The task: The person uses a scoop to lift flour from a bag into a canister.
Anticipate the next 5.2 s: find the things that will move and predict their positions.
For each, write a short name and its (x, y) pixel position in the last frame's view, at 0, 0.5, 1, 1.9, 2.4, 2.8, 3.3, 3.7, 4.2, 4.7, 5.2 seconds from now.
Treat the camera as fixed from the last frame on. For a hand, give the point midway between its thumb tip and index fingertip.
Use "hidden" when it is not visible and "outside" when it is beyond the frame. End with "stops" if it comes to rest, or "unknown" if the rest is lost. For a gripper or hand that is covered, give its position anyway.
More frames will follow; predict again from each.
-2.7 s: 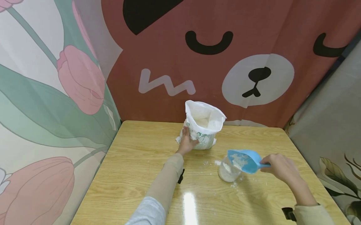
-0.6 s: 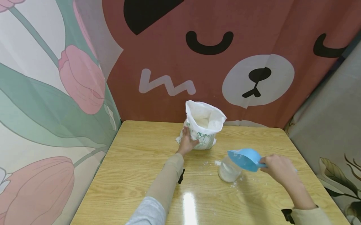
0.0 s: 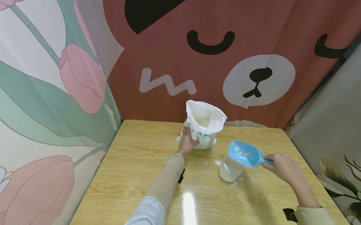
blue plastic scoop: (250, 156) (249, 147) (251, 135) (240, 121) (227, 118) (221, 117) (215, 117) (210, 115) (206, 114) stops
right hand: (265, 164) (264, 157) (265, 148) (252, 133) (241, 130) (233, 124) (229, 126) (223, 123) (214, 121) stops

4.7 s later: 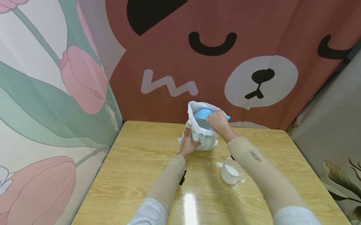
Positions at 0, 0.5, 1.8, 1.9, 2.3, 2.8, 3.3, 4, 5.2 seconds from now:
blue plastic scoop: (206, 114) (205, 115) (204, 119) (204, 119) (204, 121) (206, 123) (208, 124) (209, 122) (205, 122)
right hand: (213, 122) (213, 122) (210, 124) (209, 125) (212, 125) (213, 128) (216, 129) (218, 127) (213, 127)

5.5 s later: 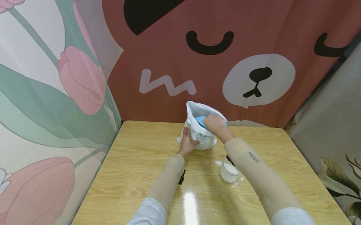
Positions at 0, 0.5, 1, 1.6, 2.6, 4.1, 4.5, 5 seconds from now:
blue plastic scoop: (202, 121) (204, 122) (206, 121) (209, 120) (212, 121) (216, 121) stops
right hand: (209, 126) (212, 127) (213, 128) (220, 125) (222, 125) (227, 125) (229, 125) (231, 124)

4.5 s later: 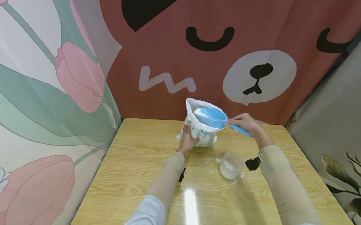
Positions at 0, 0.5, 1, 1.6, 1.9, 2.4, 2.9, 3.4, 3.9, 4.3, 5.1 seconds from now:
blue plastic scoop: (217, 119) (218, 118) (224, 118) (236, 120) (241, 124) (250, 133) (254, 144) (258, 156) (258, 161) (256, 161) (253, 161)
right hand: (229, 123) (231, 122) (238, 123) (250, 127) (256, 132) (265, 141) (269, 153) (273, 163) (271, 166) (269, 167) (266, 166)

